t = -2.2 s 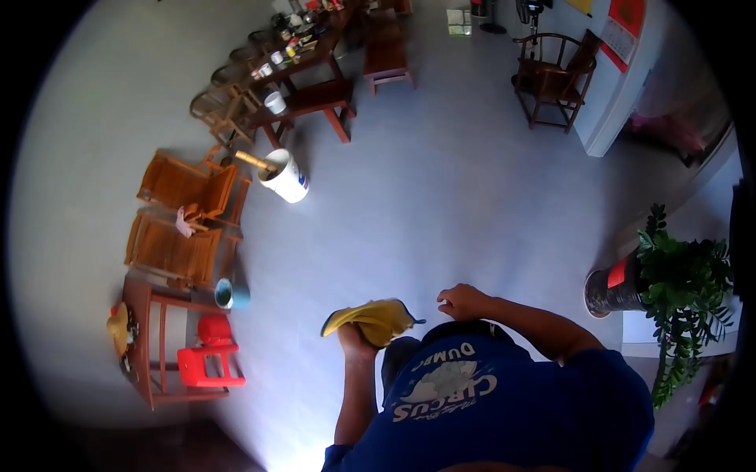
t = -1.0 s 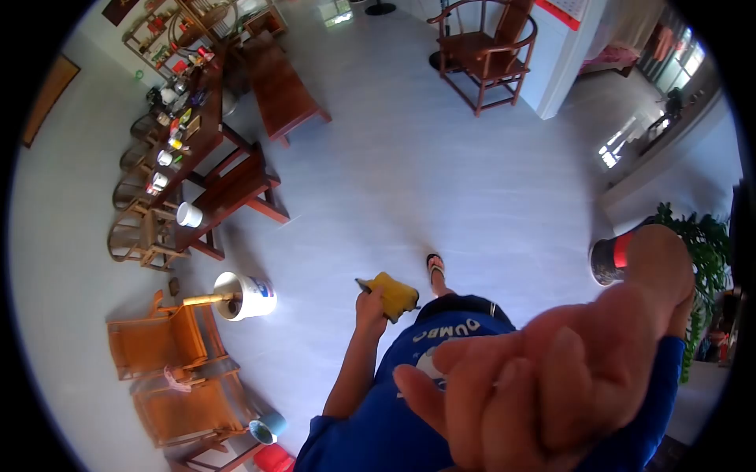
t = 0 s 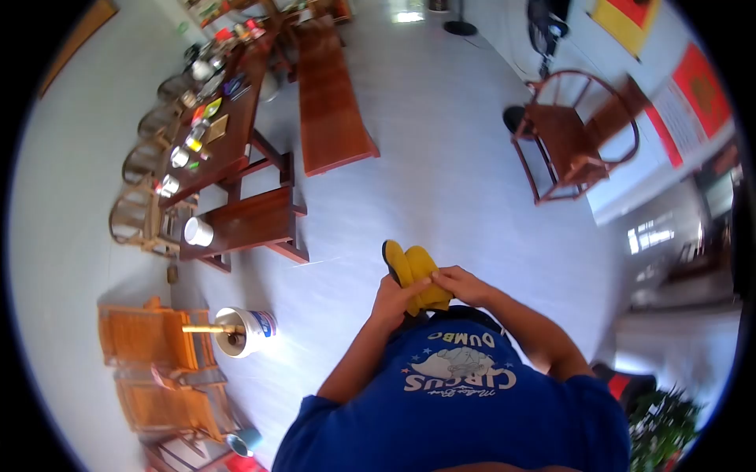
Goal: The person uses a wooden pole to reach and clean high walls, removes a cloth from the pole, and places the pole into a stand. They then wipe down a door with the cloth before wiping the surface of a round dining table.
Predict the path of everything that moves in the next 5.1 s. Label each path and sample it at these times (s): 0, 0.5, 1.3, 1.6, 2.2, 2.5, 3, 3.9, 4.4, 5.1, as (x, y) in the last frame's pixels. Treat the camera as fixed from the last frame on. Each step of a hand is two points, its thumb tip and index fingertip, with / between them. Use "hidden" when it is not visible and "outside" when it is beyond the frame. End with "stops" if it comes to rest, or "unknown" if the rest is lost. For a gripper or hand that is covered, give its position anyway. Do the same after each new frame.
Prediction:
yellow and grey cleaning cloth: (415, 276) (417, 198) (348, 147) (287, 132) (226, 146) (229, 146) (237, 126) (356, 66) (389, 22) (372, 2)
left hand: (422, 280)/(422, 272) (392, 192)/(399, 195) (326, 159)/(331, 163) (269, 145)/(273, 145) (234, 148)/(222, 152) (239, 145)/(226, 146) (251, 123)/(237, 122) (341, 64)/(349, 65) (371, 16)/(386, 17) (361, 5)/(371, 2)
right hand: (431, 273)/(425, 281) (435, 176)/(430, 181) (356, 124)/(351, 125) (298, 112)/(292, 112) (277, 126)/(279, 128) (341, 121)/(346, 121) (360, 129)/(368, 131) (415, 87)/(417, 91) (401, 15)/(398, 20) (372, 6)/(372, 4)

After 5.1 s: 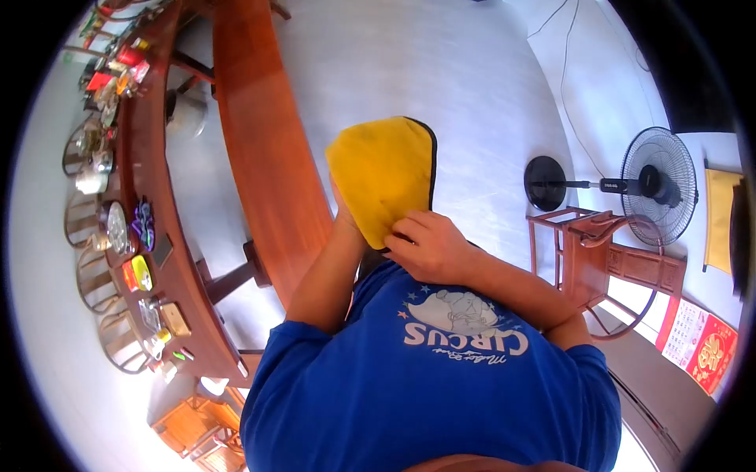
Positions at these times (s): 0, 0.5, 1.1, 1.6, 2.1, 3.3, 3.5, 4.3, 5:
yellow and grey cleaning cloth: (383, 177) (379, 85) (459, 39) (454, 45) (494, 33) outside outside (431, 7) (486, 43)
left hand: (342, 151)/(374, 134) (358, 74)/(370, 57) (422, 11)/(449, 18) (448, 22)/(454, 25) (491, 6)/(502, 17) outside outside (430, 0)/(431, 6) (485, 39)/(483, 41)
right hand: (396, 255)/(396, 244) (448, 128)/(447, 118) (492, 49)/(487, 59) (493, 64)/(488, 70) (517, 44)/(504, 52) (453, 10)/(455, 6) (448, 5)/(452, 3) (527, 145)/(532, 154) (571, 173)/(573, 183)

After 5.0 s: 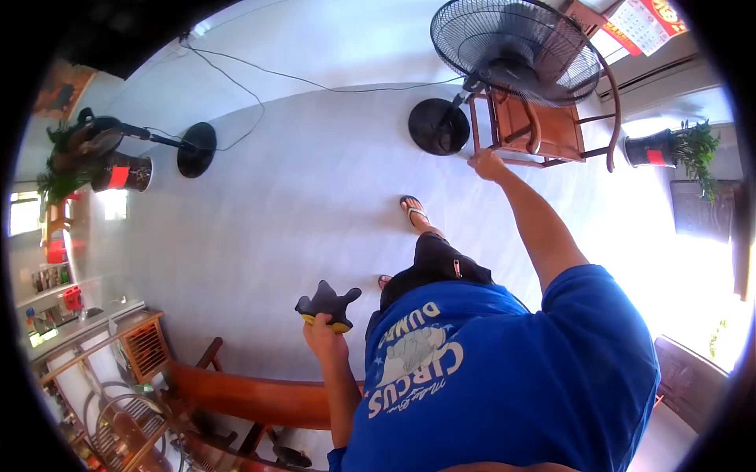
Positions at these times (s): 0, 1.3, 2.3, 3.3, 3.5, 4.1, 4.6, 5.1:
yellow and grey cleaning cloth: (327, 307) (355, 204) (151, 245) (95, 279) (73, 284) (63, 255) (64, 263) (55, 247)
left hand: (325, 314)/(322, 304) (356, 219)/(352, 210) (151, 265)/(149, 244) (90, 300)/(91, 292) (70, 288)/(73, 284) (67, 271)/(71, 274) (64, 272)/(66, 268) (50, 254)/(53, 249)
right hand: (467, 162)/(475, 156) (466, 110)/(470, 111) (145, 231)/(148, 231) (95, 261)/(98, 262) (84, 263)/(87, 262) (62, 252)/(63, 258) (60, 256)/(62, 259) (55, 235)/(57, 237)

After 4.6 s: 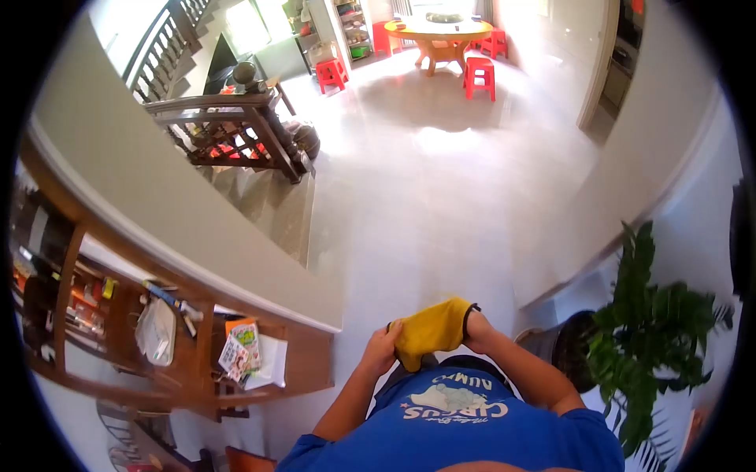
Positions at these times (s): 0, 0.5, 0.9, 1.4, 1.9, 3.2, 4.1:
yellow and grey cleaning cloth: (431, 329) (462, 198) (460, 136) (445, 106) (447, 71) (438, 43) (433, 30)
left hand: (401, 323)/(411, 320) (443, 168)/(455, 180) (445, 111)/(452, 119) (428, 92)/(433, 96) (436, 62)/(437, 63) (428, 37)/(428, 38) (426, 27)/(427, 28)
right hand: (454, 308)/(440, 306) (493, 198)/(483, 198) (482, 143)/(479, 147) (465, 104)/(464, 109) (465, 74)/(463, 76) (451, 43)/(450, 45) (442, 30)/(442, 31)

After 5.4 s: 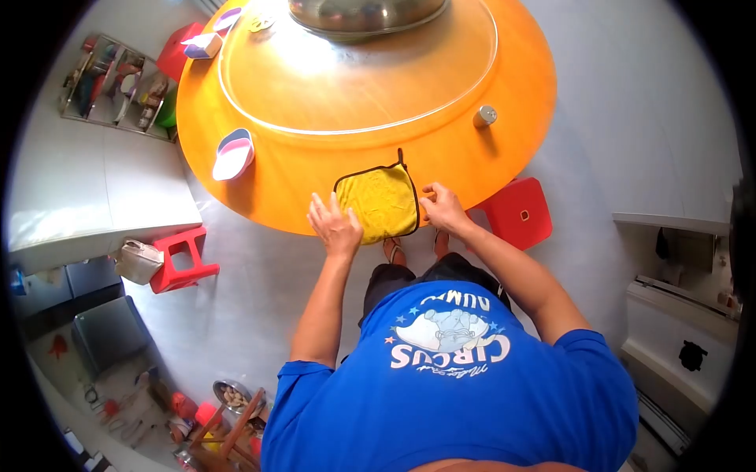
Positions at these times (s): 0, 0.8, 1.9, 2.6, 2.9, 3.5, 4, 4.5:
yellow and grey cleaning cloth: (378, 203) (314, 169) (272, 81) (420, 88) (312, 113) (388, 85) (392, 84) (397, 81)
small metal shaker: (486, 117) (486, 117) (486, 117) (486, 117) (478, 122) (409, 167) (416, 165) (416, 165)
left hand: (352, 208)/(334, 193) (282, 176)/(292, 163) (302, 64)/(289, 61) (446, 113)/(450, 94) (333, 124)/(324, 109) (419, 97)/(417, 81) (414, 98)/(411, 85) (417, 94)/(411, 83)
right hand: (424, 197)/(426, 191) (496, 158)/(495, 163) (515, 166)/(515, 169) (498, 117)/(510, 102) (481, 120)/(485, 102) (426, 161)/(427, 152) (526, 63)/(527, 66) (515, 42)/(515, 44)

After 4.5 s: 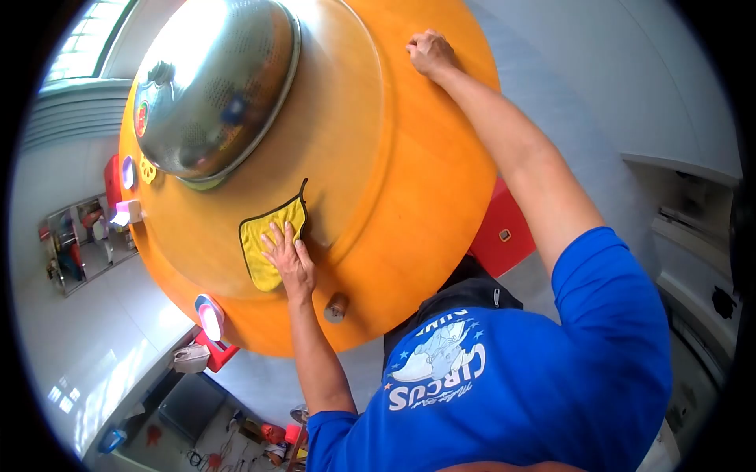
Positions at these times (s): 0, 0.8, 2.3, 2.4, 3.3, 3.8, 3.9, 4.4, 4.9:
yellow and grey cleaning cloth: (272, 240) (282, 160) (265, 328) (270, 342) (344, 347) (354, 338) (361, 331) (372, 316) (368, 315)
left hand: (299, 242)/(289, 224) (323, 138)/(312, 117) (238, 348)/(241, 326) (247, 360)/(249, 341) (359, 349)/(362, 353) (384, 344)/(375, 336) (396, 335)/(382, 323) (398, 313)/(382, 299) (395, 313)/(380, 300)
right hand: (409, 46)/(412, 45) (502, 233)/(501, 236) (414, 291)/(412, 287) (413, 295)/(414, 293) (413, 296)/(414, 296) (429, 278)/(429, 279) (445, 277)/(443, 280) (421, 297)/(425, 295) (413, 295)/(414, 294)

